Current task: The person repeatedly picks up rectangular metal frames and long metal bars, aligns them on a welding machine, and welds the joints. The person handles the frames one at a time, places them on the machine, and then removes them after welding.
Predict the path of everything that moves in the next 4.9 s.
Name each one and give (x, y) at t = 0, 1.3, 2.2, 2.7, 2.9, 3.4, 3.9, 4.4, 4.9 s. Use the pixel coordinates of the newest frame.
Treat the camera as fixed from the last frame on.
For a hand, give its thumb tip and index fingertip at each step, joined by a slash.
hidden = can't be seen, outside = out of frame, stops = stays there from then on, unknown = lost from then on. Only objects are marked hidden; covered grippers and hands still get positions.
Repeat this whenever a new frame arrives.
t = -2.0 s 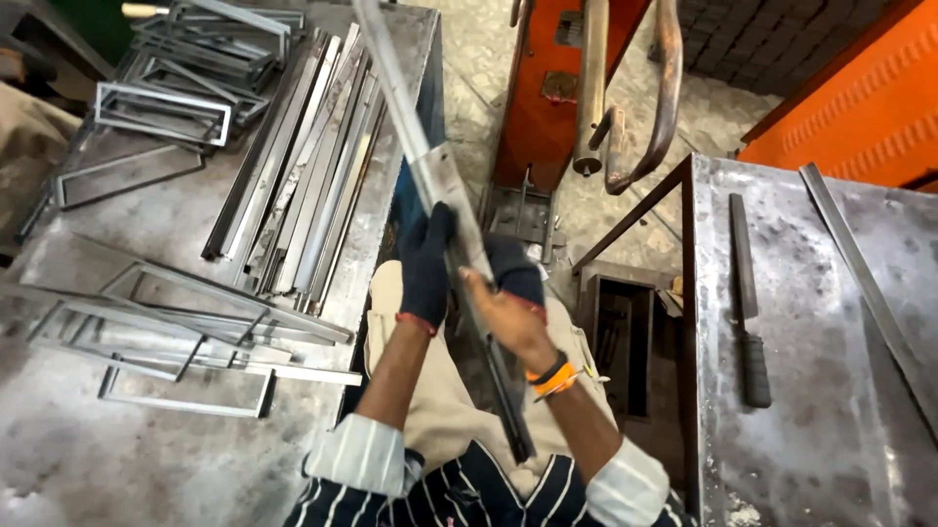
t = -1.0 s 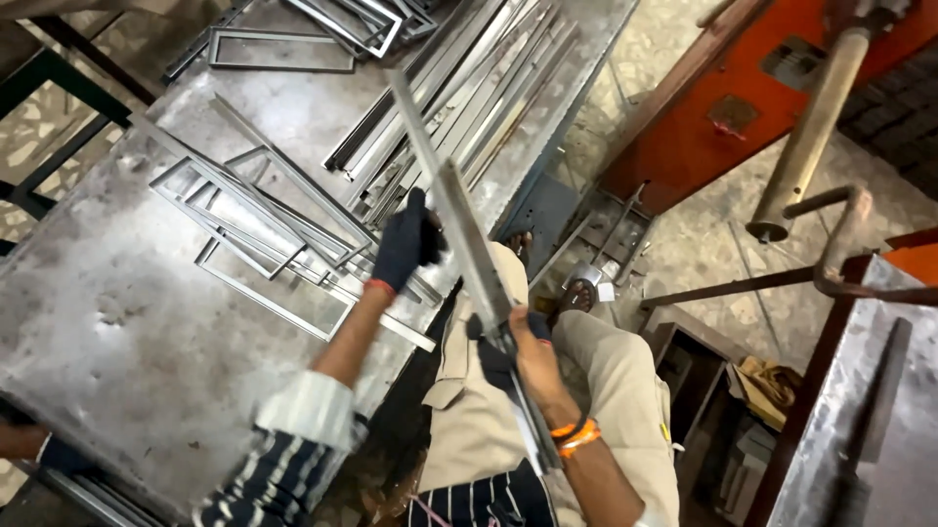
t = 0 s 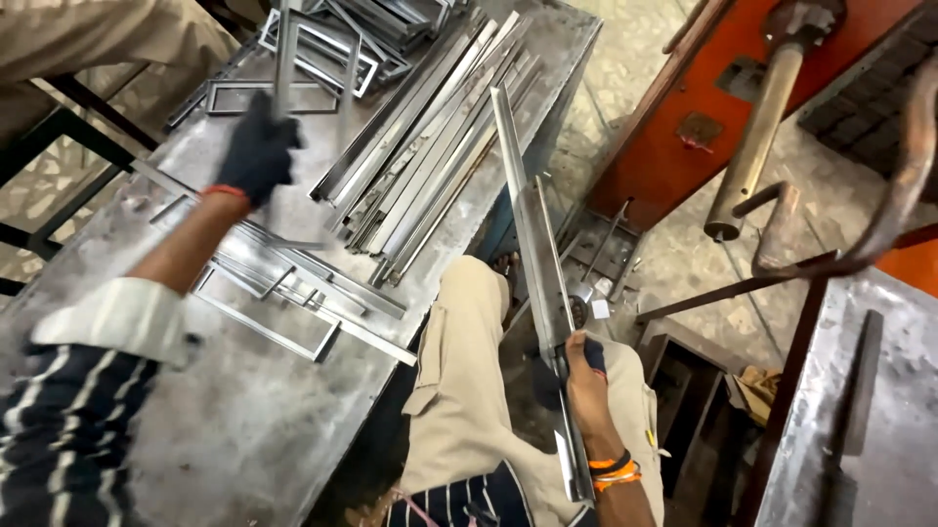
flat metal gauge plate with thin rod: (547, 266) (806, 365) (811, 326) (813, 293) (851, 258) (827, 335) (755, 422) (590, 287) (390, 387)
long metal bar: (538, 293) (780, 390) (790, 337) (809, 306) (838, 268) (807, 354) (744, 417) (578, 315) (219, 323)
rectangular metal frame with side rail: (305, 135) (748, 318) (779, 259) (793, 228) (820, 197) (787, 266) (709, 350) (550, 267) (176, 333)
left hand: (299, 132)/(284, 104) (761, 290)/(779, 244) (773, 287)/(769, 277) (780, 256)/(781, 250) (800, 221)/(799, 209) (759, 298)/(762, 277) (666, 377)/(678, 354) (541, 306)/(537, 298) (183, 360)/(184, 361)
right hand: (582, 334)/(559, 349) (763, 472)/(714, 480) (766, 399)/(709, 411) (790, 348)/(745, 345) (824, 309)/(762, 328) (778, 409)/(753, 384) (679, 498)/(662, 461) (568, 352)/(585, 384) (410, 407)/(431, 420)

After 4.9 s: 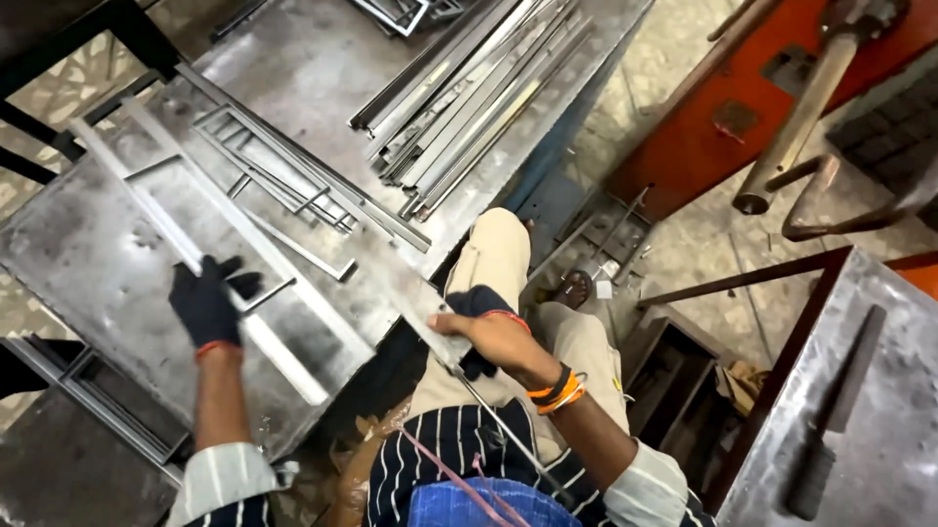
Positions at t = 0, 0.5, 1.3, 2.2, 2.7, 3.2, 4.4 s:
flat metal gauge plate with thin rod: (415, 300) (553, 219) (588, 277) (589, 283) (595, 239) (693, 179) (471, 211)
long metal bar: (246, 231) (219, 262) stops
rectangular metal frame with side rail: (205, 234) (207, 289) stops
long metal bar: hidden hidden (518, 110) (514, 113) (566, 141) (674, 171) (461, 230)
left hand: (210, 260)/(211, 263) (408, 214)/(404, 213) (435, 186)/(431, 186) (450, 196)/(435, 170) (562, 196)/(561, 216) (609, 318)/(608, 314) (423, 156)/(444, 187)
right hand: (432, 320)/(449, 337) (541, 258)/(537, 237) (577, 306)/(567, 308) (578, 311)/(572, 302) (588, 261)/(585, 279) (673, 216)/(659, 204) (520, 259)/(499, 284)

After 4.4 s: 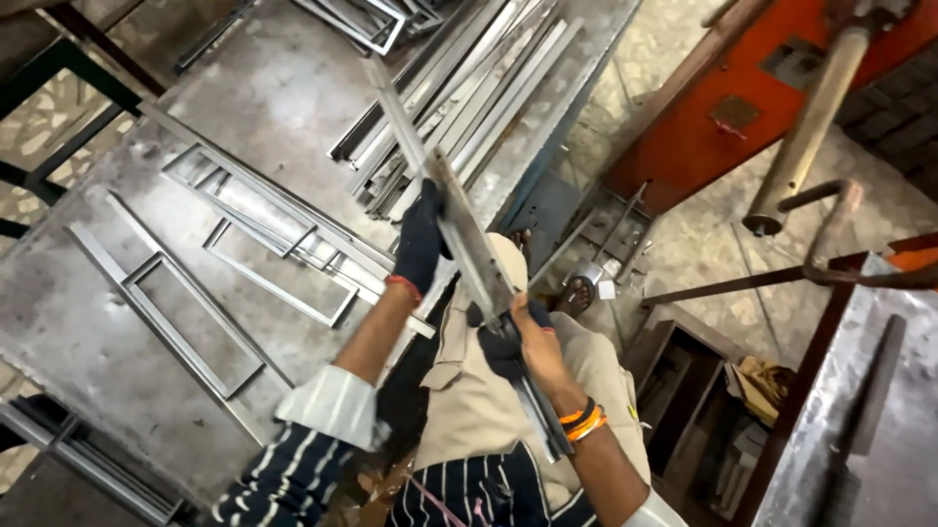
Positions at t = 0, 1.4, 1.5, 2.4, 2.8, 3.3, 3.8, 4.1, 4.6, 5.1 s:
flat metal gauge plate with thin rod: (472, 242) (620, 271) (646, 281) (839, 367) (819, 384) (845, 313) outside (903, 279) (822, 400) (776, 395)
long metal bar: (462, 261) (606, 278) (636, 289) (822, 365) (810, 376) (825, 309) (896, 286) (892, 278) (799, 386) (762, 385)
rectangular metal frame with side rail: (239, 198) (570, 208) (594, 226) (804, 305) (802, 308) (859, 243) outside (933, 212) (814, 340) (779, 346)
left hand: (421, 183)/(444, 212) (583, 133)/(567, 63) (606, 153)/(601, 83) (813, 293)/(813, 214) (802, 299)/(820, 224) (832, 270)/(830, 252) (859, 221)/(863, 203) (870, 226)/(875, 209) (750, 358)/(765, 312) (723, 369)/(732, 333)
right hand: (525, 292)/(503, 317) (619, 367)/(596, 352) (648, 382)/(626, 355) (782, 444)/(728, 427) (777, 461)/(733, 420) (796, 375)/(727, 372) (914, 336)/(872, 302) (856, 336)/(809, 336) (764, 472)/(760, 424) (694, 477)/(701, 434)

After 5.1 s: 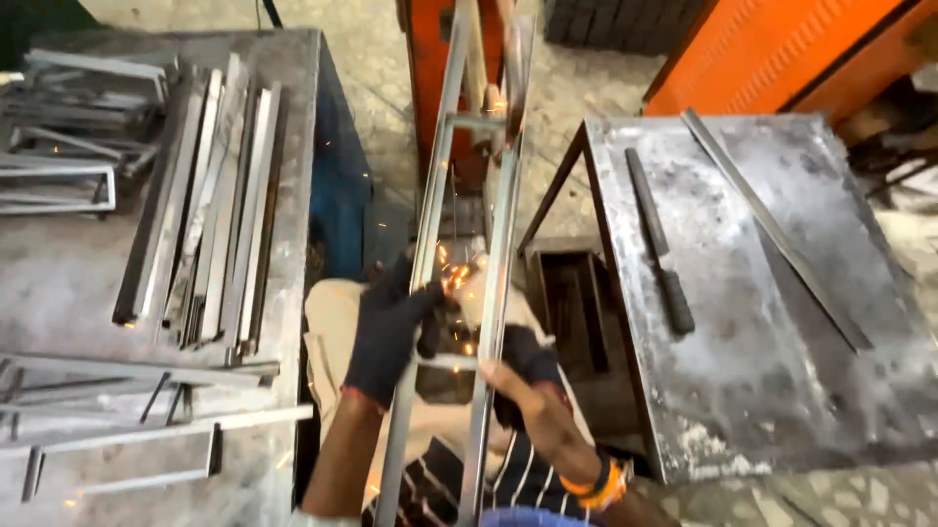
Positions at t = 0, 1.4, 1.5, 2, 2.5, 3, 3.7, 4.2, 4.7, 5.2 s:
flat metal gauge plate with thin rod: (507, 271) (385, 279) (402, 286) (424, 296) (424, 304) (387, 271) (432, 177) (336, 292) (258, 333) (363, 288)
long metal bar: (495, 271) outside stops
rectangular metal frame with side rail: (460, 242) outside stops
long metal bar: hidden (223, 210) (223, 210) (223, 210) (239, 221) (314, 187) (416, 184) (336, 298) (280, 353) (376, 308)
left hand: (436, 286)/(436, 254) (234, 337)/(224, 339) (240, 325)/(236, 327) (229, 319)/(224, 320) (239, 283)/(269, 282) (342, 251)/(361, 265) (436, 348)/(434, 333) (291, 250)/(317, 249) (199, 309)/(237, 304) (128, 371)/(135, 369)
right hand: (490, 371)/(493, 334) (389, 318)/(382, 293) (404, 327)/(394, 294) (425, 334)/(419, 308) (425, 339)/(422, 310) (398, 296)/(407, 297) (430, 211)/(432, 202) (342, 312)/(348, 287) (326, 346)/(320, 379) (430, 320)/(422, 324)

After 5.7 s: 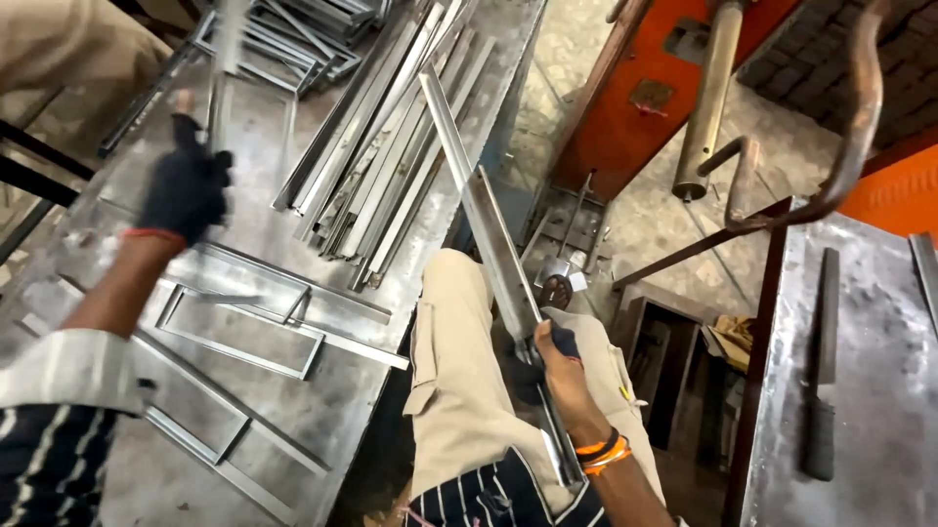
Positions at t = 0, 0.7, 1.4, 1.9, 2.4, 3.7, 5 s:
flat metal gauge plate with thin rod: (506, 256) (626, 284) (783, 308) (764, 336) (805, 276) (747, 363) (386, 382)
long metal bar: (497, 278) (630, 308) (825, 345) (832, 349) (881, 298) (898, 441) (193, 393)
rectangular metal frame with side rail: (249, 154) (596, 276) (778, 278) (771, 281) (819, 219) (741, 315) (152, 394)
left hand: (229, 162)/(196, 120) (543, 214)/(537, 164) (718, 210)/(722, 134) (715, 222)/(714, 153) (726, 243)/(725, 206) (657, 339)/(656, 287) (158, 423)/(160, 422)
right hand: (544, 322)/(529, 344) (641, 380)/(616, 354) (753, 398)/(708, 404) (738, 418)/(684, 406) (779, 338)/(751, 311) (706, 451)/(683, 412) (418, 410)/(427, 413)

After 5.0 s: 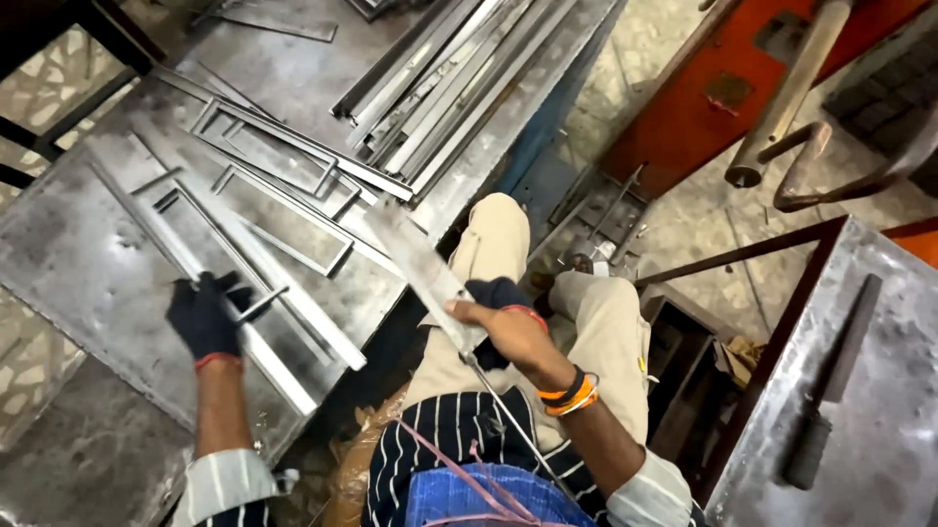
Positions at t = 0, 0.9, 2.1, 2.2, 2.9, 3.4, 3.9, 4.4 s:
flat metal gauge plate with thin rod: (425, 275) (624, 271) (605, 288) (604, 288) (605, 293) (603, 247) (619, 197) (693, 194)
long metal bar: (249, 246) (264, 217) stops
long metal bar: hidden hidden (485, 78) (485, 78) (490, 84) (579, 98) (624, 99) (701, 138)
left hand: (208, 274)/(208, 275) (438, 163)/(437, 161) (430, 169)/(426, 169) (433, 160)/(425, 162) (434, 157)/(422, 157) (570, 158)/(568, 170) (598, 221)/(593, 211) (611, 272)/(616, 263)
right hand: (449, 305)/(454, 314) (607, 302)/(613, 278) (594, 312)/(592, 301) (593, 316)/(585, 312) (593, 317)/(587, 313) (596, 264)/(597, 260) (610, 231)/(616, 232) (673, 211)/(669, 214)

